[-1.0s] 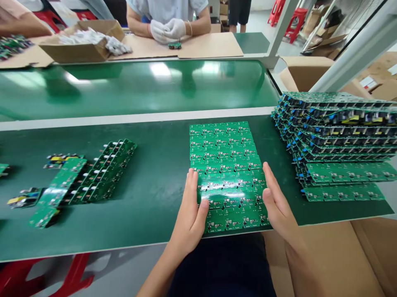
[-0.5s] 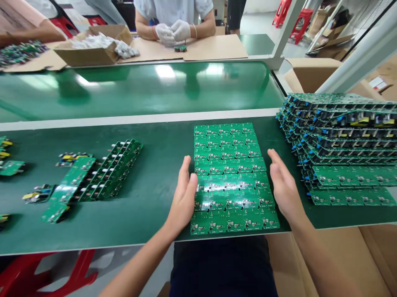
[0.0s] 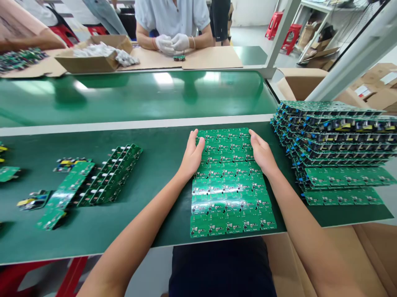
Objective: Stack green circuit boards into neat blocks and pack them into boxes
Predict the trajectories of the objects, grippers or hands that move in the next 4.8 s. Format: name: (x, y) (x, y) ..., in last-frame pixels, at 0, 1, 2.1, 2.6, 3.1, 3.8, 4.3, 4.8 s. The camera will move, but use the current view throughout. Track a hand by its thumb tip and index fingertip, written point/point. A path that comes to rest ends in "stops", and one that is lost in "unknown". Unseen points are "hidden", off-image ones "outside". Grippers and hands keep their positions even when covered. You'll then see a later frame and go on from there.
single green circuit board strip: (233, 227) (234, 223) (231, 216) (231, 220) (233, 226) (232, 224) (233, 227) (231, 220)
left hand: (205, 135)/(200, 128) (194, 206)/(191, 177) (187, 205)/(185, 175) (176, 235)/(178, 186) (171, 246)/(177, 188) (163, 249)/(178, 186) unknown
right hand: (250, 132)/(246, 129) (272, 195)/(268, 174) (273, 195)/(274, 173) (289, 203)/(288, 175) (292, 205)/(290, 174) (291, 205)/(286, 177) stops

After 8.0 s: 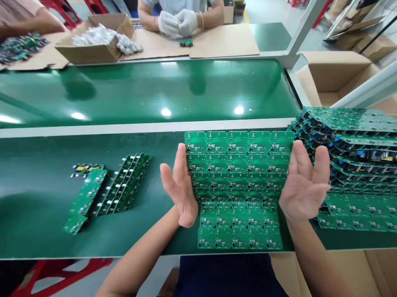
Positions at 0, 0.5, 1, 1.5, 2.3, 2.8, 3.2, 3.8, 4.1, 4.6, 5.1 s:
group of green circuit board strips: (239, 221) (239, 221) (239, 221) (239, 221) (239, 221) (239, 221) (239, 221) (249, 231) (247, 229) (247, 225) (253, 218)
group of green circuit board strips: (239, 159) (239, 160) (238, 158) (238, 159) (234, 152) (236, 156) stops
single green circuit board strip: (240, 241) (240, 241) (240, 241) (240, 241) (240, 241) (240, 241) (240, 241) (252, 253) (250, 250) (248, 224) (254, 215)
left hand: (177, 235)/(165, 166) (183, 230)/(168, 168) (184, 237)/(169, 163) (187, 223)/(174, 163) (191, 182)/(183, 141) (209, 163)/(205, 139) (202, 180)/(203, 173) (203, 228)/(190, 242) (206, 226)/(192, 238) (208, 202)/(199, 211) (201, 188)/(194, 200)
right hand: (323, 186)/(326, 147) (322, 184)/(326, 146) (319, 181)/(321, 149) (317, 183)/(323, 140) (296, 158)/(301, 127) (262, 151)/(272, 133) (278, 183)/(275, 170) (285, 228)/(295, 246) (285, 223)/(293, 243) (284, 203)/(286, 220) (294, 188)/(292, 208)

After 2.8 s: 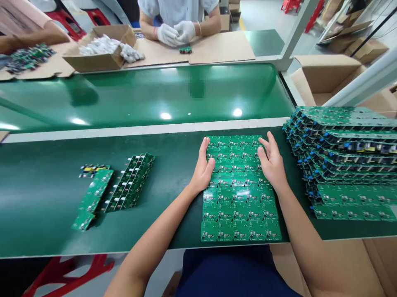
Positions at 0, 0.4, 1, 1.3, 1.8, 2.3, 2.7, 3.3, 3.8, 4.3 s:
group of green circuit board strips: (239, 211) (239, 211) (241, 200) (240, 201) (244, 199) (247, 186) (241, 185) (241, 200) (244, 213) (245, 212)
single green circuit board strip: (241, 233) (241, 233) (244, 217) (243, 218) (245, 199) (248, 183) (241, 183) (242, 215) (244, 229) (245, 226)
left hand: (210, 159)/(206, 138) (204, 175)/(205, 169) (207, 221)/(194, 234) (209, 218)/(196, 230) (210, 197)/(202, 205) (204, 183)/(197, 194) (206, 184)/(206, 190) (206, 215)/(202, 189) (203, 228)/(201, 202) (209, 231)/(198, 200)
right hand: (260, 148)/(268, 131) (275, 176)/(272, 165) (283, 217)/(293, 235) (283, 214)/(292, 232) (281, 195)/(284, 212) (289, 180)/(289, 199) (278, 182)/(273, 171) (269, 215)/(275, 188) (273, 224)/(274, 198) (273, 222)/(274, 199)

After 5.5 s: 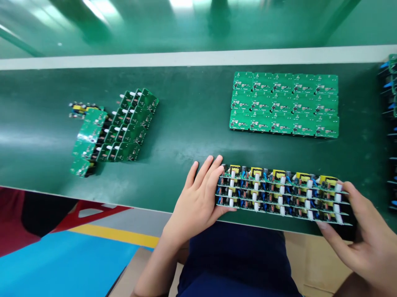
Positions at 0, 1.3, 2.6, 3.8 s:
left hand: (234, 206)/(224, 166) (230, 203)/(223, 165) (229, 204)/(223, 165) (238, 224)/(265, 221)
right hand: (316, 212)/(348, 185) (317, 212)/(351, 189) (315, 213)/(357, 188) (320, 225)/(359, 191)

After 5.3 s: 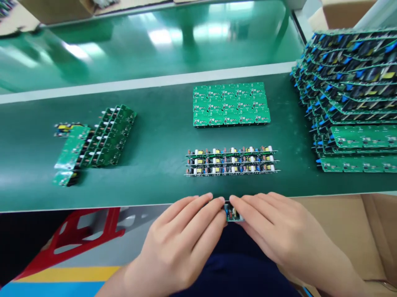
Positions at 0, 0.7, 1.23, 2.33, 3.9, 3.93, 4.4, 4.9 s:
group of green circuit board strips: (231, 104) (231, 104) (231, 104) (231, 104) (231, 104) (231, 104) (233, 99) (238, 86)
single green circuit board strip: (232, 212) (229, 236) (205, 241) hidden (53, 146) stops
left hand: (213, 224)/(224, 214) (197, 237)/(222, 226) (209, 245)/(219, 215) unknown
right hand: (246, 219)/(232, 206) (241, 223)/(232, 199) (197, 233)/(189, 215) unknown

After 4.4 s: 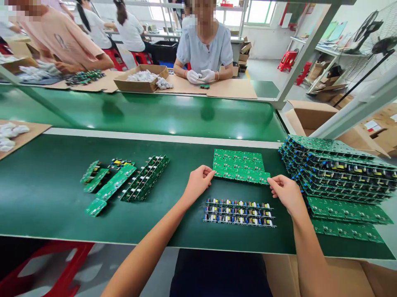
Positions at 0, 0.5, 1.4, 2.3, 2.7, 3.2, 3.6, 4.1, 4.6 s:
group of green circuit board strips: (240, 166) (244, 159) (239, 167) (236, 186) (236, 190) stops
left hand: (217, 169)/(213, 173) (215, 155)/(212, 161) (216, 174)/(216, 155) (206, 189)/(210, 173) (200, 190)/(206, 175) (199, 196)/(205, 181) (201, 198)/(205, 182) (212, 201)/(209, 183) (210, 204)/(208, 184)
right hand: (269, 177)/(271, 183) (266, 157)/(272, 160) (254, 175)/(259, 156) (262, 191)/(261, 179) (273, 190)/(261, 179) (275, 191)/(262, 181) (274, 193)/(262, 184) (263, 204)/(262, 185) (264, 208)/(262, 185)

